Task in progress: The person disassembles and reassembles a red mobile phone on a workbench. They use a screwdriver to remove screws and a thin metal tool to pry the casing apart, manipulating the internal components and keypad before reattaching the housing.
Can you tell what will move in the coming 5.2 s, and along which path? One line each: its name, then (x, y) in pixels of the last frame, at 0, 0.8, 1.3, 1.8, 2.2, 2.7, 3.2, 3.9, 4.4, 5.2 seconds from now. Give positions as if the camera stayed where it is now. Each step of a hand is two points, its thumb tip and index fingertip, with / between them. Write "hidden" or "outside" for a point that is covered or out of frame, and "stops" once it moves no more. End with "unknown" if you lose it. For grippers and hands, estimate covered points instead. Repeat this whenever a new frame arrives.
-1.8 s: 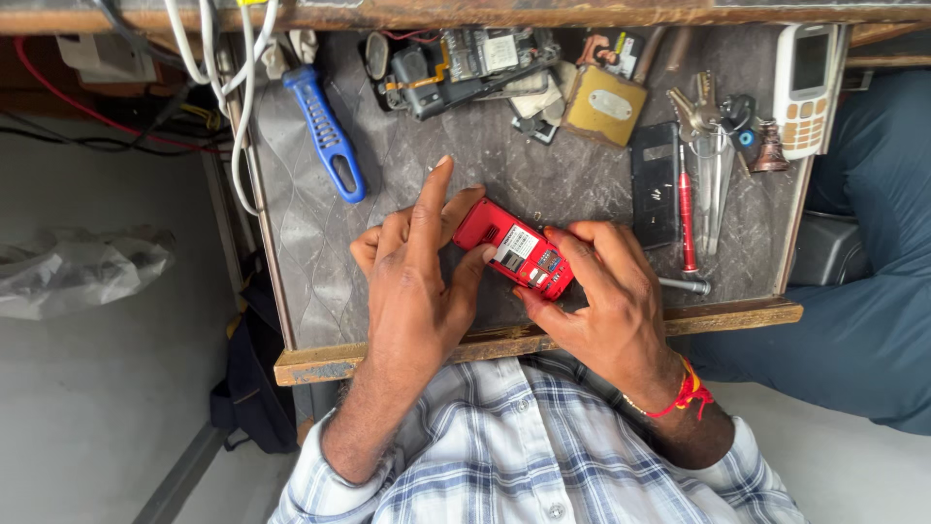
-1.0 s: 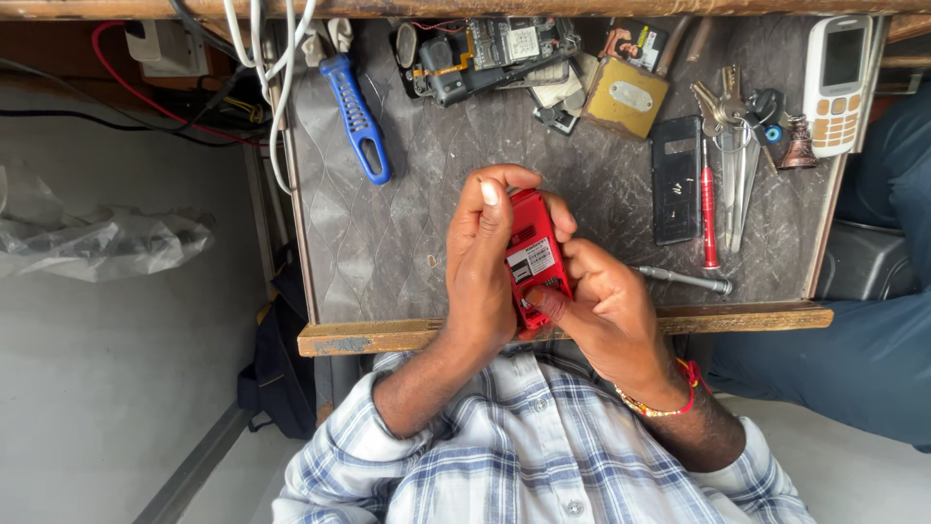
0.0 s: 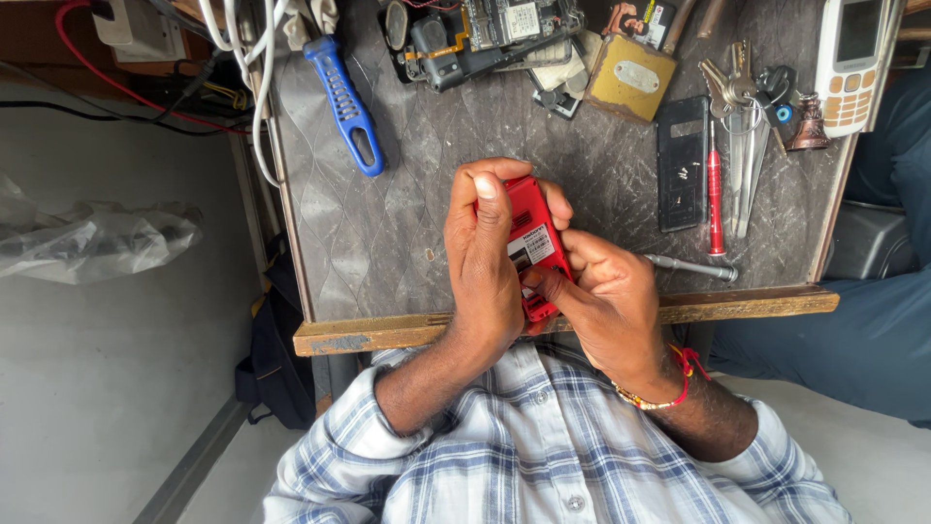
red mobile phone: (531, 247) (532, 249) (531, 249) (561, 336) (521, 279) (503, 236) (522, 223) (512, 219) (510, 208) (502, 219)
left hand: (479, 181)/(525, 173) (471, 182)/(525, 174) (470, 182)/(519, 174) (496, 272)/(540, 264) (430, 202)/(497, 196) (396, 159)/(503, 130) (440, 146)/(527, 139) (426, 138)/(518, 132) (432, 135)/(519, 126) (414, 128)/(506, 123)
right hand: (535, 271)/(523, 251) (532, 279)/(522, 260) (526, 274)/(522, 255) (563, 358)/(546, 329) unknown

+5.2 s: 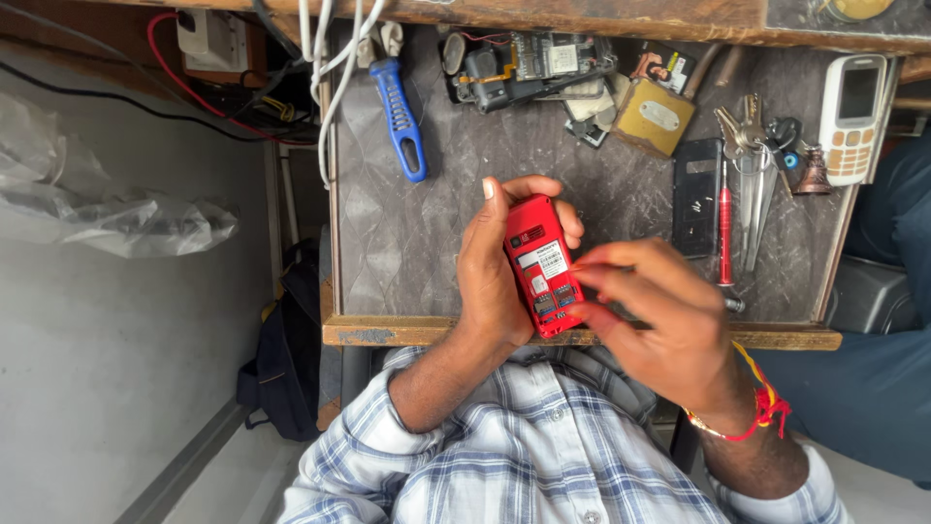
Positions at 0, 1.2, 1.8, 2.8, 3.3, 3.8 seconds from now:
red mobile phone: (543, 266) (583, 256) (569, 280) (570, 278) (567, 276) (562, 277)
red and white SIM card: (540, 284) hidden (829, 282) (808, 232) stops
left hand: (479, 184)/(553, 187) (523, 188)/(584, 202) (526, 185)/(582, 203) (514, 187)/(583, 199) (515, 195)/(588, 202) (512, 191)/(578, 203)
right hand: (578, 308)/(581, 272) (588, 327)/(592, 292) (877, 301)/(870, 277) (798, 289)/(783, 271) (585, 289)/(576, 256) (546, 351)/(559, 283)

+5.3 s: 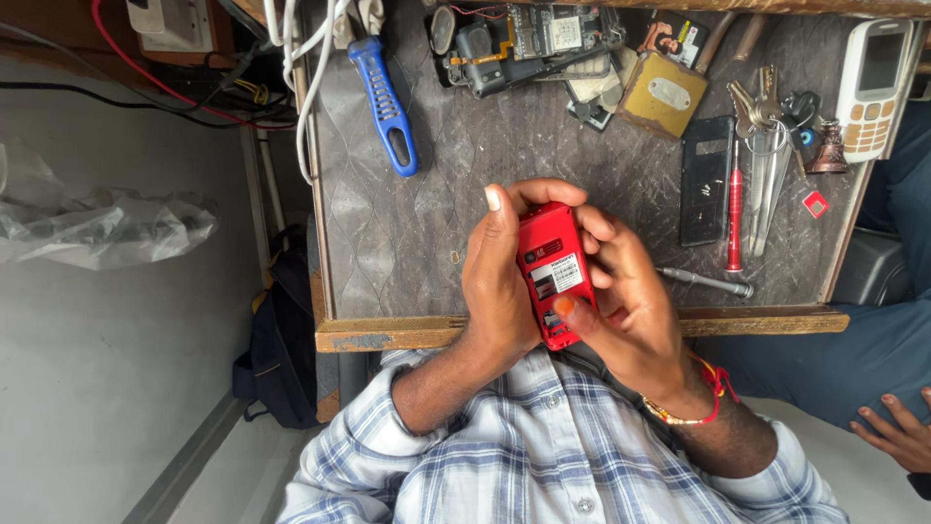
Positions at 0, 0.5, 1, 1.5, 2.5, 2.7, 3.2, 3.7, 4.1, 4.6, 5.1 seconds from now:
red mobile phone: (557, 275) (565, 276) (561, 273) (562, 276) (556, 259) (628, 259) (566, 231) (556, 255) (563, 258) (531, 255) (524, 258)
left hand: (480, 192)/(576, 198) (500, 197)/(592, 206) (490, 180)/(580, 192) (500, 183)/(583, 196) (507, 177)/(581, 163) (699, 244)/(654, 156) (555, 148)/(578, 108) (497, 165)/(567, 153) (512, 169)/(576, 160) (461, 164)/(549, 154) (459, 163)/(547, 158)
right hand: (561, 309)/(585, 214) (555, 294)/(582, 217) (595, 285)/(618, 222) (570, 284)/(582, 270) (671, 263)/(609, 222) (631, 244)/(596, 235) (626, 259)/(589, 217) (841, 280)/(854, 260) (903, 239)/(900, 222) (820, 241)/(817, 234) (514, 345)/(521, 270)

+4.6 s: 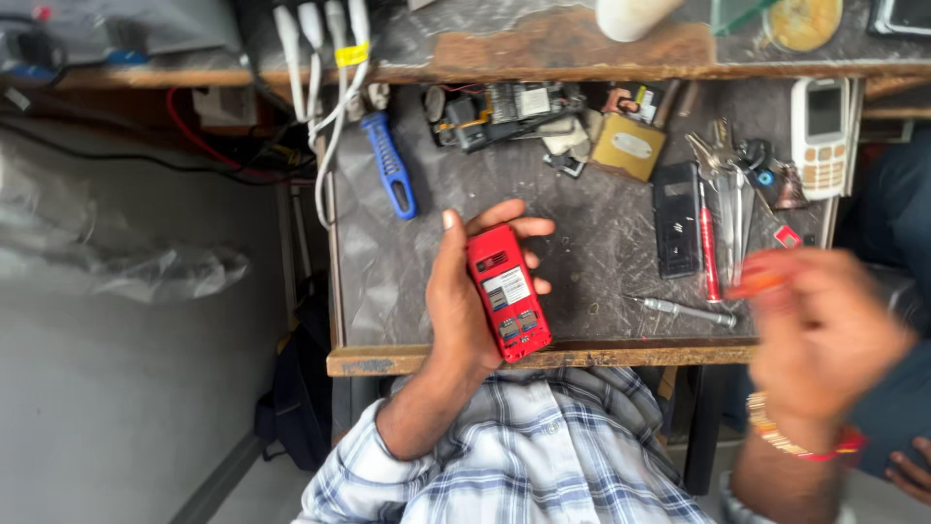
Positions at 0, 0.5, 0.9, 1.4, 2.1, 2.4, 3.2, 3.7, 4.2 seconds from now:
red mobile phone: (508, 293) (501, 294) (501, 293) (500, 288) (503, 288) (504, 287) (518, 284) (548, 263) (549, 267)
left hand: (443, 217)/(519, 207) (443, 216)/(518, 210) (441, 215)/(519, 210) (437, 219)/(513, 216) (439, 219)/(512, 215) (439, 219)/(516, 213) (449, 216)/(517, 206) (543, 269)/(534, 221) (541, 266)/(535, 226)
right hand: (756, 271)/(752, 265) (494, 373)/(496, 303) (493, 394)/(500, 306) (485, 391)/(495, 302) (485, 388)/(493, 300) (487, 396)/(498, 302) (543, 305)/(517, 290) (563, 286)/(543, 260) (562, 295)/(544, 262)

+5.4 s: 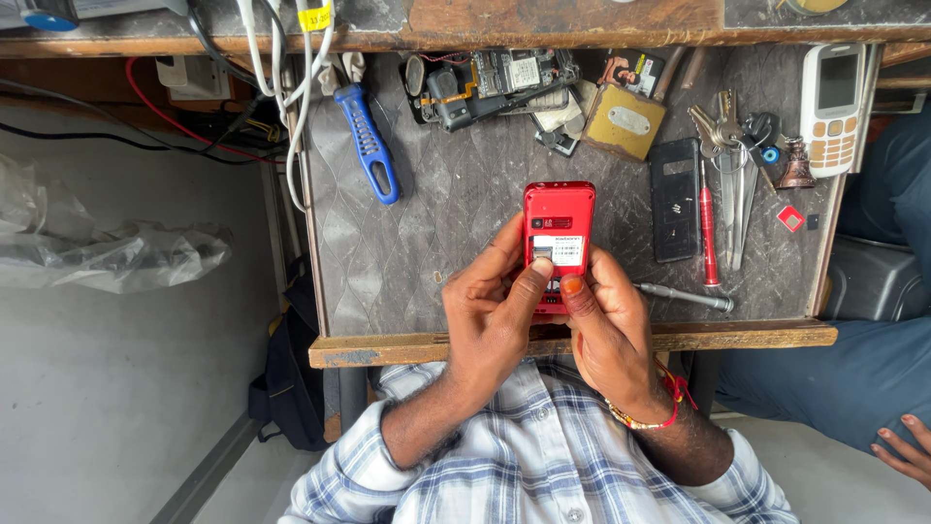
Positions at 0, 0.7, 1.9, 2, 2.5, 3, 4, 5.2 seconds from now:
red mobile phone: (557, 247) (560, 243) (518, 236) (527, 238) (542, 219) (518, 244) (520, 243) (560, 286)
left hand: (543, 264)/(529, 208) (550, 271)/(533, 211) (513, 244)/(506, 205) (515, 244)/(508, 205) (535, 236)/(531, 199) (511, 250)/(502, 212) (478, 238)/(497, 218) (534, 268)/(528, 251)
right hand: (574, 281)/(551, 240) (577, 271)/(553, 240) (595, 369)/(592, 315) (556, 427)/(542, 373) (520, 444)/(517, 414) (614, 405)/(627, 396) outside (600, 313)/(596, 252)

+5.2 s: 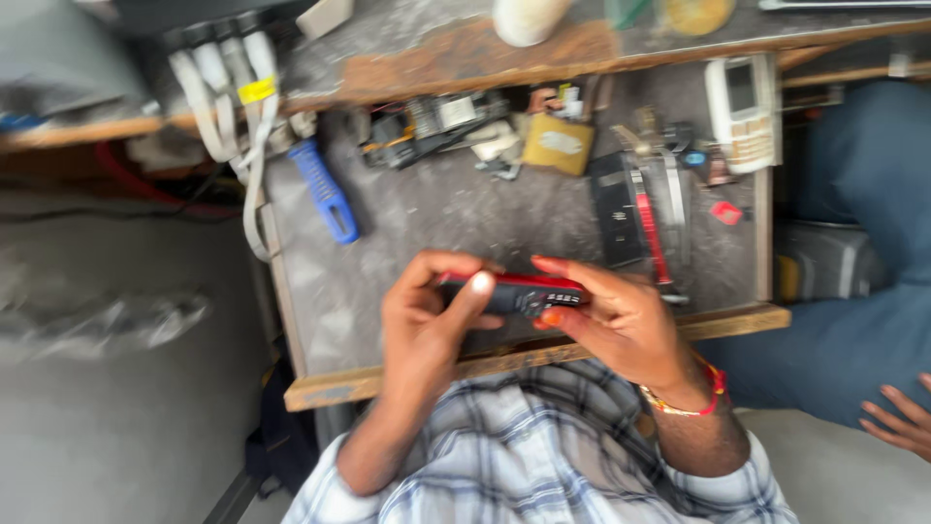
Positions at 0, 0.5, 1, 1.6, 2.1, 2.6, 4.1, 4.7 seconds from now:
red mobile phone: (514, 294) (519, 307) (542, 335) (540, 330) (507, 318) (490, 315) stops
left hand: (485, 280)/(480, 266) (527, 320)/(515, 298) (537, 369)/(533, 316) (521, 360)/(536, 335) (426, 284)/(462, 251) (419, 259)/(454, 238) stops
right hand: (554, 314)/(544, 260) (661, 287)/(652, 233) (594, 346)/(607, 338) (591, 341)/(607, 340) (552, 351)/(561, 352) (498, 334)/(488, 305) (501, 323)/(484, 297) (496, 325)/(485, 303)

